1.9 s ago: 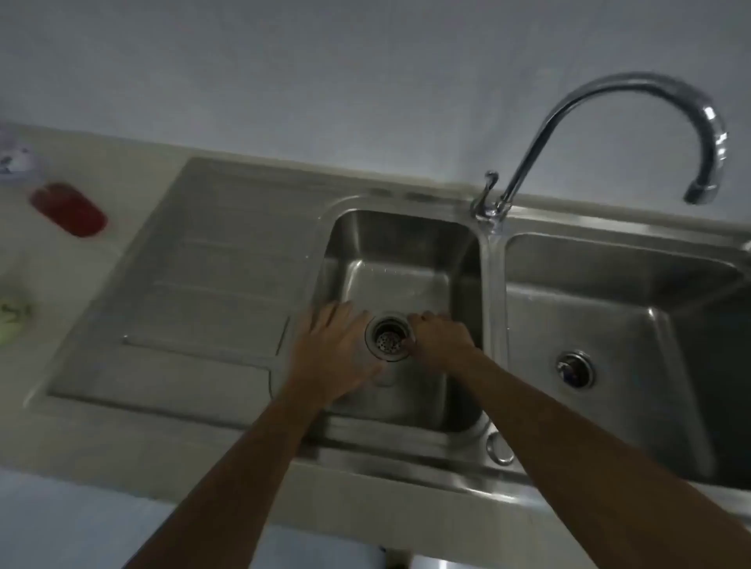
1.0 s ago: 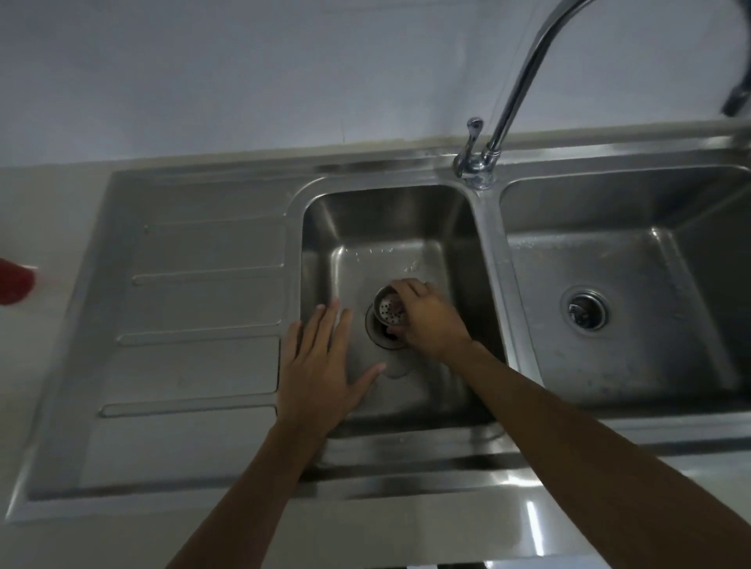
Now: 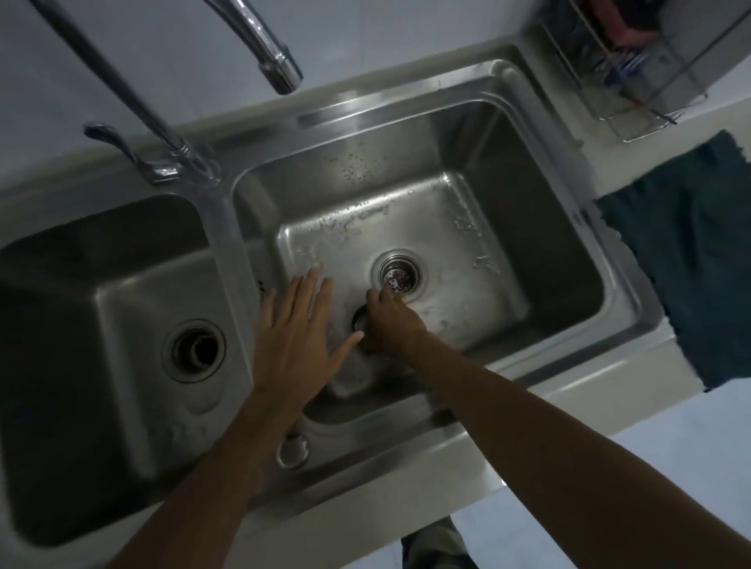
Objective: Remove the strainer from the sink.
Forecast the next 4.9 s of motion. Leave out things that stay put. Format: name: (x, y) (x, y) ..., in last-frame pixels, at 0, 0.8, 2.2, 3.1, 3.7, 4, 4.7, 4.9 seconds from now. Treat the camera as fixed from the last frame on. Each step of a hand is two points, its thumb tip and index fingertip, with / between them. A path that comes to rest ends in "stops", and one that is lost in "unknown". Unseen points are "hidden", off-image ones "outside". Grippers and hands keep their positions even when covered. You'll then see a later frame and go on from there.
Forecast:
perforated metal sink strainer: (364, 321) hidden hidden hidden hidden (383, 330) (541, 333) outside
perforated metal sink strainer: (399, 276) (399, 277) (427, 313) stops
thin red toothpick: (659, 115) (659, 115) hidden (671, 102) hidden hidden (645, 304) outside
left hand: (357, 329)/(322, 280) (419, 315)/(381, 263) (459, 327)/(421, 263) (650, 192)/(598, 142) (454, 269)/(430, 238) (397, 360)/(368, 291) (498, 336)/(494, 276) (673, 416)/(700, 335)
right hand: (365, 348)/(375, 303) (404, 305)/(412, 284) (474, 296)/(482, 253) (648, 132)/(656, 100) (596, 139)/(589, 146) (424, 286)/(432, 288) (663, 289)/(631, 293) outside

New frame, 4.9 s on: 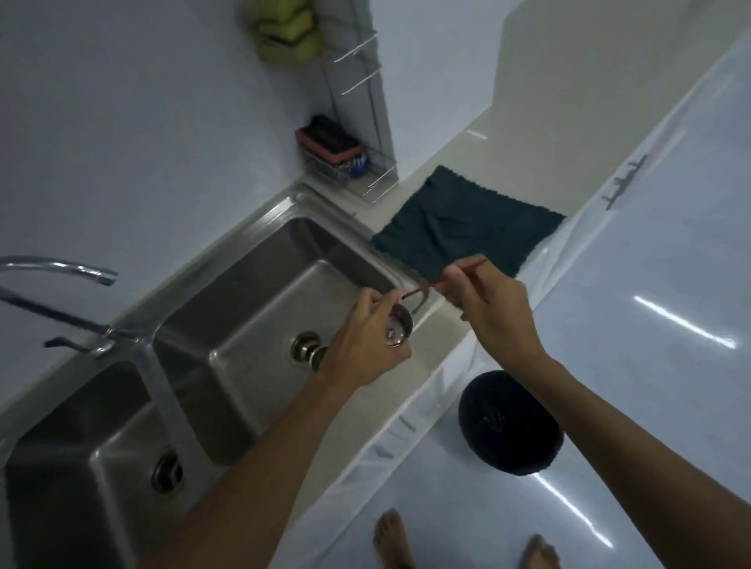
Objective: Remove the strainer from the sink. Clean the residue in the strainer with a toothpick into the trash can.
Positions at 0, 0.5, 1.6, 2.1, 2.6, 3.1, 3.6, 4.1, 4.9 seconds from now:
perforated metal sink strainer: (395, 325) (541, 389) (512, 419) (504, 423) stops
thin red toothpick: (441, 280) (593, 399) (528, 430) stops
left hand: (409, 345)/(399, 292) (555, 412)/(526, 357) (516, 436)/(516, 399) (504, 438)/(510, 409) (506, 437)/(510, 403) (506, 434)/(506, 411) (507, 432)/(506, 409) (510, 432)/(509, 410) (505, 437)/(504, 406)
right hand: (451, 268)/(449, 275) (607, 397)/(598, 399) (534, 433)/(530, 429) (531, 434)/(528, 432) (534, 439)/(529, 437) (534, 434)/(529, 433) (532, 430)/(525, 429) (532, 426)/(526, 426) (532, 435)/(529, 431)

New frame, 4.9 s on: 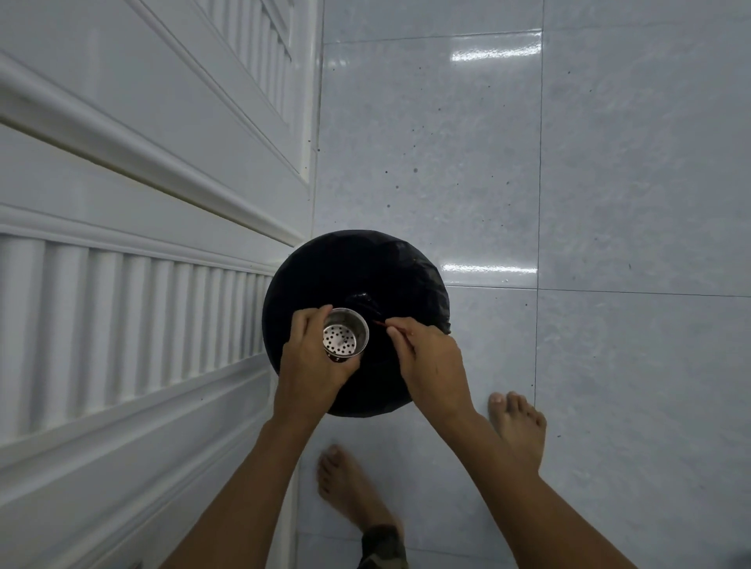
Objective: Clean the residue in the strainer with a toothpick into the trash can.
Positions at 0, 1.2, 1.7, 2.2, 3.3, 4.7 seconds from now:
perforated metal sink strainer: (343, 333) hidden hidden outside hidden hidden
perforated metal sink strainer: hidden outside outside outside hidden (356, 339)
thin red toothpick: (385, 325) hidden hidden hidden hidden (380, 351)

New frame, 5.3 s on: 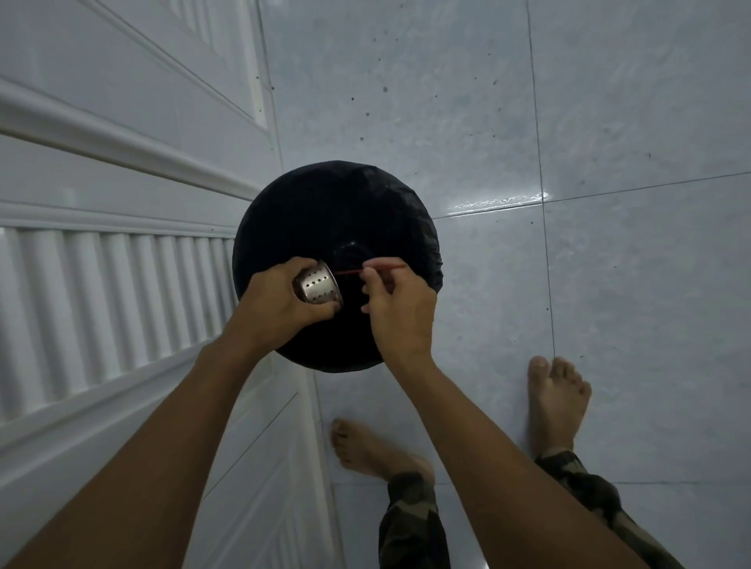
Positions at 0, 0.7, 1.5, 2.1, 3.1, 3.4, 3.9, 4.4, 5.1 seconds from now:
perforated metal sink strainer: (317, 285) (318, 291) (308, 282) (307, 284) (306, 280) (312, 286) (316, 281) (312, 287) (222, 324)
thin red toothpick: (358, 271) (363, 278) (356, 268) (353, 276) (323, 278) (325, 287) hidden hidden (319, 247)
left hand: (336, 307)/(320, 264) (334, 306)/(316, 277) (326, 299)/(308, 263) (326, 303)/(304, 260) (327, 302)/(310, 260) (330, 308)/(316, 265) (332, 307)/(307, 266) (331, 310)/(305, 267) (318, 354)/(184, 269)
right hand: (373, 270)/(368, 267) (357, 280)/(352, 283) (349, 271)/(344, 272) (356, 271)/(351, 271) (329, 275)/(325, 275) (335, 283)/(329, 279) (345, 285)/(341, 282) (343, 281)/(339, 279) (354, 253)/(345, 236)

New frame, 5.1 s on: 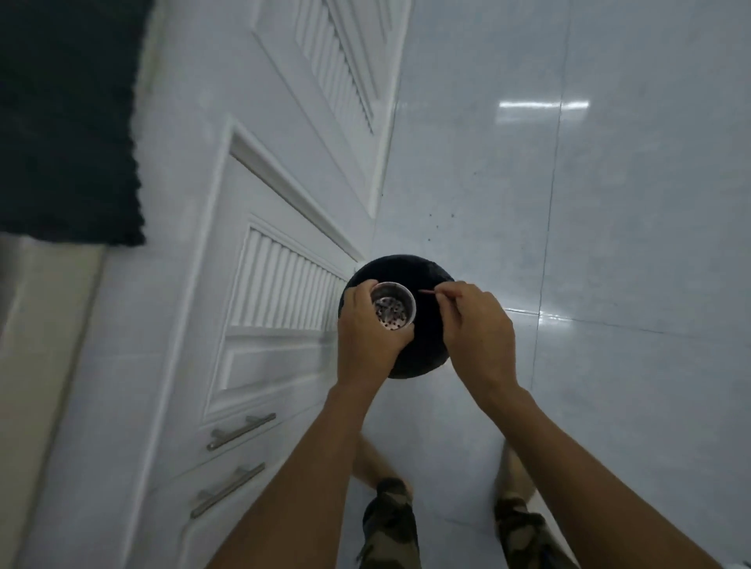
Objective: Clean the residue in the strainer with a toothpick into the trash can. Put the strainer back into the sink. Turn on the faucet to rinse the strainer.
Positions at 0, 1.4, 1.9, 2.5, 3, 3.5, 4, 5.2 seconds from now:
perforated metal sink strainer: hidden (19, 529) (19, 529) (19, 529) (19, 529) (19, 529) (19, 529) outside
perforated metal sink strainer: (391, 306) (89, 401) (109, 407) stops
thin red toothpick: (432, 291) outside outside outside outside hidden hidden hidden
left hand: (415, 328)/(379, 285) (52, 427)/(7, 416) (67, 418)/(32, 402) outside outside outside outside outside
right hand: (443, 295)/(440, 290) outside outside outside outside outside outside outside

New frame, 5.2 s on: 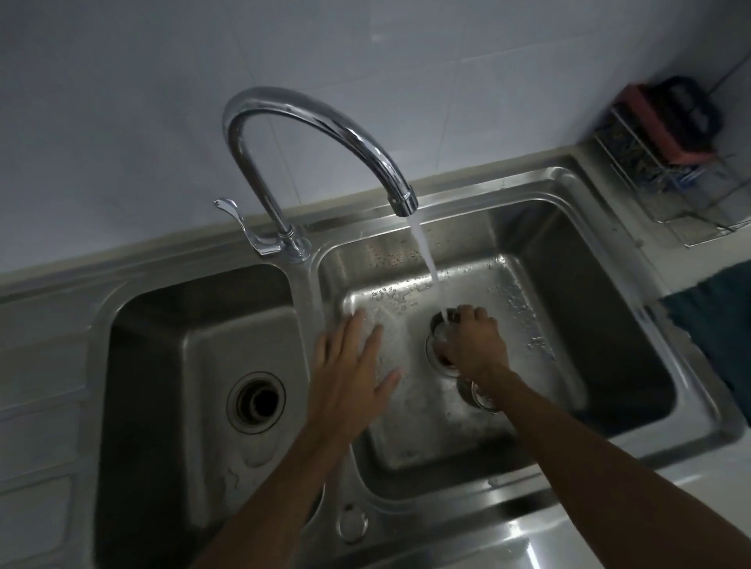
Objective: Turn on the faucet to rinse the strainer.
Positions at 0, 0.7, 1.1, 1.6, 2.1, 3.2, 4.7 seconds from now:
perforated metal sink strainer: (445, 327) (448, 322) (445, 328) (449, 327) (440, 361) (419, 394) (419, 394)
perforated metal sink strainer: (481, 393) (481, 393) (481, 393) (481, 393) (481, 393) (429, 322) (440, 306)
left hand: (400, 367)/(375, 325) (401, 375)/(375, 344) stops
right hand: (434, 340)/(461, 313) (449, 306)/(441, 323) (446, 318)/(448, 326) (438, 345)/(458, 306) (427, 354)/(445, 350) (422, 351)/(441, 307) (428, 319)/(455, 292)

